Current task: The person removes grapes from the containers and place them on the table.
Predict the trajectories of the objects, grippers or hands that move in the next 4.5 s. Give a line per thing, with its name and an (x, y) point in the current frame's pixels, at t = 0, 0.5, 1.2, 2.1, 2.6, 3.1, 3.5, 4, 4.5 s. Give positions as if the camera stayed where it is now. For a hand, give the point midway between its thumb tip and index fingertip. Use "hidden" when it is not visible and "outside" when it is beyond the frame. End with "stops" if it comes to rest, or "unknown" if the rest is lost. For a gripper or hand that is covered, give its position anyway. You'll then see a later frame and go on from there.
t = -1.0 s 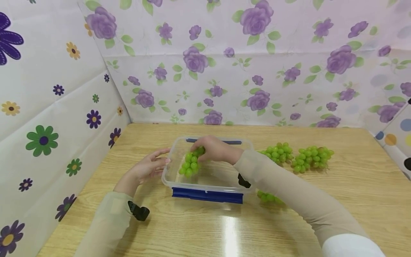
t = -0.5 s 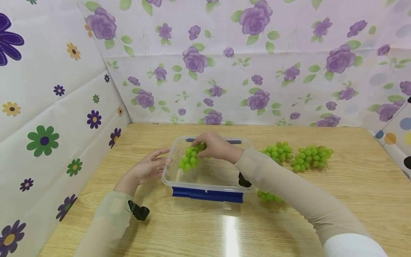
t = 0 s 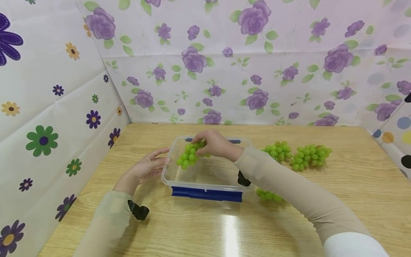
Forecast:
bunch of green grapes: (190, 154) (190, 152) (190, 152) (195, 151) (199, 153) (204, 153) (210, 152) (218, 149) (227, 148)
right hand: (192, 149) (192, 146) (191, 146) (196, 146) (201, 147) (206, 148) (212, 146) (220, 143) (231, 143)

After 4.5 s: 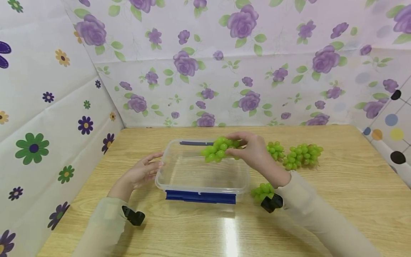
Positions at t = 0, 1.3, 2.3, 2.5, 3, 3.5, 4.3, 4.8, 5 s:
bunch of green grapes: (220, 149) (248, 156) (272, 159) (276, 160) (290, 162) (305, 168) (309, 175) stops
right hand: (223, 144) (252, 153) (275, 158) (280, 158) (294, 160) (309, 165) (312, 173) (308, 174) (308, 176)

